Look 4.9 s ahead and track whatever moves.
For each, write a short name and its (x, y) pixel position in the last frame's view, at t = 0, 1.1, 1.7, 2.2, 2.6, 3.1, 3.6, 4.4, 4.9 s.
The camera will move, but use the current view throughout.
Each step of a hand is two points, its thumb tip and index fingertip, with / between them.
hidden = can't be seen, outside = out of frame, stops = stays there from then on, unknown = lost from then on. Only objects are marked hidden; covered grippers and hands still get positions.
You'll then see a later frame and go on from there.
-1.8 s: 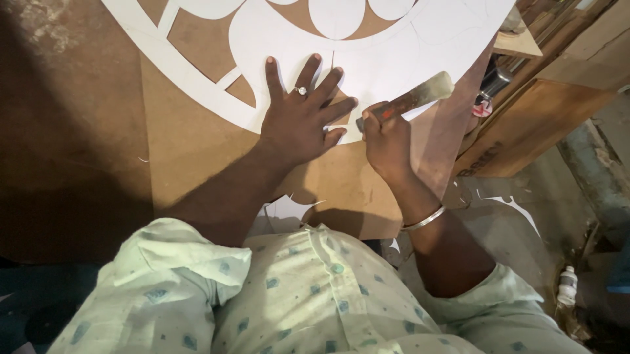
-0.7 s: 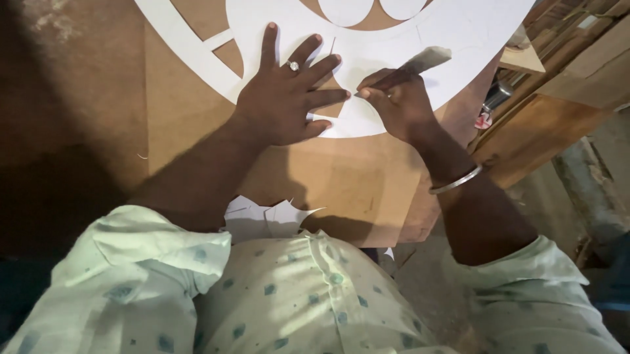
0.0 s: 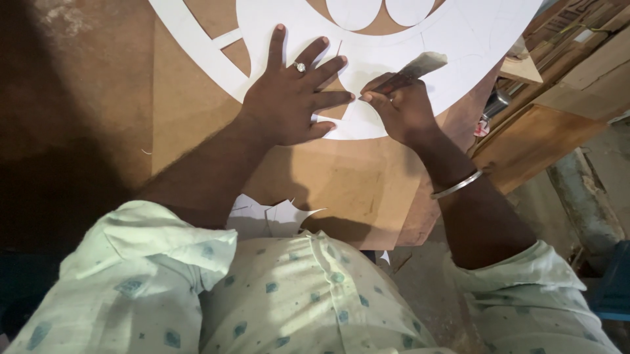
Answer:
flat metal cutting knife: (404, 76) (389, 65) (392, 66) (400, 66) (403, 67) (409, 72) (413, 78) (415, 88) (415, 92)
right hand: (363, 96)/(366, 95) (361, 92)/(368, 91) (365, 92)/(371, 89) (371, 94)/(377, 93) (371, 95)/(377, 94) (376, 100)/(381, 97) (377, 103)/(381, 106) (378, 109)/(378, 112) (377, 114)/(379, 117)

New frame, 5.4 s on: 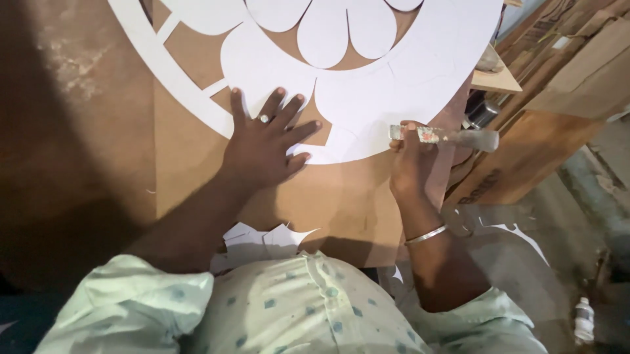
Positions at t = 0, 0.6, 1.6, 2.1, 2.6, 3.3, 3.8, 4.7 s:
flat metal cutting knife: (443, 137) (434, 130) (433, 122) (429, 122) (424, 124) (419, 125) (413, 130) (410, 146)
round white floral paper stencil: (330, 54) (330, 54) (330, 54) (330, 54) (330, 54) (330, 54) (330, 54) outside
left hand: (306, 160)/(316, 126) (345, 159)/(353, 130) (344, 158)/(352, 132) (343, 159)/(351, 132) (343, 159)/(351, 131) (344, 157)/(350, 130) (343, 159)/(351, 132) (336, 156)/(345, 127)
right hand: (411, 124)/(404, 124) (398, 122)/(391, 125) (396, 120)/(394, 120) (393, 123)/(386, 122) (388, 126)/(382, 127) (385, 131)/(378, 133) (379, 136)/(377, 136) (400, 119)/(402, 100)

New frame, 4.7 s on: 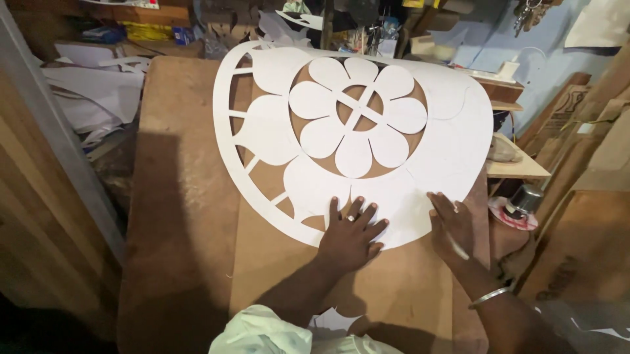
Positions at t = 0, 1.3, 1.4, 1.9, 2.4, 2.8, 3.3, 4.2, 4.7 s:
flat metal cutting knife: (451, 234) (435, 304) (429, 296) (418, 227) (419, 220) (417, 219) (412, 211) (405, 219) (405, 229)
round white floral paper stencil: (358, 113) (465, 203) (466, 220) (477, 235) stops
left hand: (380, 247)/(384, 222) (352, 245)/(345, 205) (355, 257)/(350, 215) (366, 268)/(361, 228) stops
right hand: (435, 211)/(434, 195) (399, 294)/(391, 281) (399, 284)/(392, 282) (388, 226)/(384, 227) (389, 223)/(385, 226) (387, 222)/(384, 226) (383, 222)/(382, 227) (378, 229)/(378, 237) (378, 241)/(379, 244)

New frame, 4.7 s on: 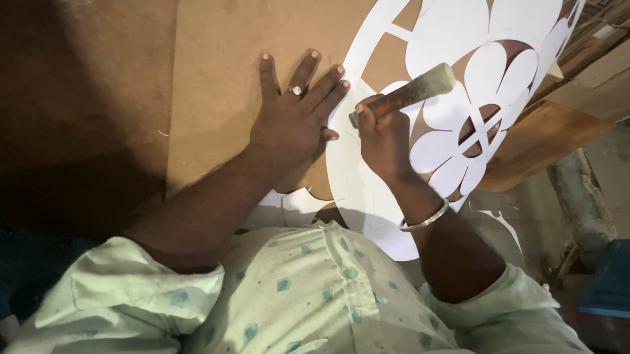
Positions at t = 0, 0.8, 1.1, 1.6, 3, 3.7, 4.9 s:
flat metal cutting knife: (403, 97) (413, 125) (401, 141) (398, 137) (388, 139) (382, 150) (508, 209)
round white floral paper stencil: (468, 126) (468, 126) (468, 126) (468, 126) (468, 126) (468, 126) (479, 51)
left hand: (336, 138)/(343, 83) (335, 139)/(340, 84) (330, 147)/(339, 84) (328, 154)/(337, 85) (327, 153)/(335, 81) (325, 154)/(335, 80) (321, 136)/(327, 89)
right hand: (361, 106)/(359, 110) (365, 125)/(362, 126) (359, 137)/(354, 140) (358, 134)/(353, 134) (349, 145)/(349, 148) (346, 158)/(346, 159) (474, 193)/(482, 189)

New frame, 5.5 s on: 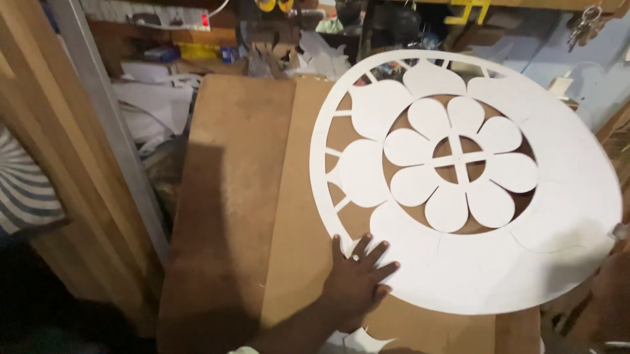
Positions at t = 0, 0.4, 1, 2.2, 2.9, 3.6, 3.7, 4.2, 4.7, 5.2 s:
flat metal cutting knife: (620, 233) (527, 275) (476, 280) (462, 269) (453, 257) (453, 265) (453, 266) (449, 267) (466, 277) (456, 281)
round white floral paper stencil: (459, 161) (459, 159) (453, 174) stops
left hand: (387, 289)/(395, 265) (396, 284)/(402, 258) (395, 283)/(400, 260) (403, 298)/(404, 270) (403, 301)/(403, 273) (402, 300)/(400, 272) stops
right hand: (560, 271)/(547, 266) (486, 263)/(473, 261) (439, 272)/(432, 266) (428, 266)/(426, 273) (424, 264)/(423, 269) (424, 273)/(425, 279) (424, 275)/(425, 279) (421, 281)/(429, 292) (428, 281)/(427, 285) (421, 284)/(417, 285)

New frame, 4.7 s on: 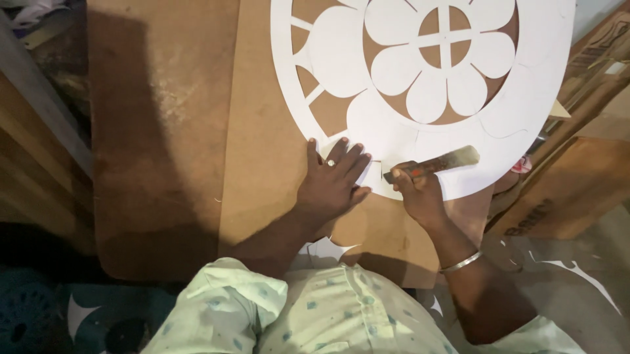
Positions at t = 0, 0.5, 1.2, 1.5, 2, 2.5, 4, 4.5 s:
flat metal cutting knife: (431, 166) (420, 170) (403, 133) (400, 129) (402, 143) (407, 155) (413, 151) (413, 150)
small white paper cutout scrap: hidden (369, 174) (353, 153) (346, 143) (348, 143) (349, 153) hidden hidden
left hand: (368, 189)/(366, 155) (368, 187)/(364, 155) (359, 203)/(356, 185) (341, 161)/(323, 138) (339, 160)/(339, 134) (335, 162)/(339, 148) (354, 174)/(354, 140) (352, 172)/(350, 142)
right hand: (395, 172)/(392, 175) (387, 175)/(382, 176) (370, 141)/(367, 144) (366, 139)/(366, 143) (366, 145)/(360, 146) (373, 151)/(368, 147) (381, 148)/(374, 143) (381, 146)/(373, 141)

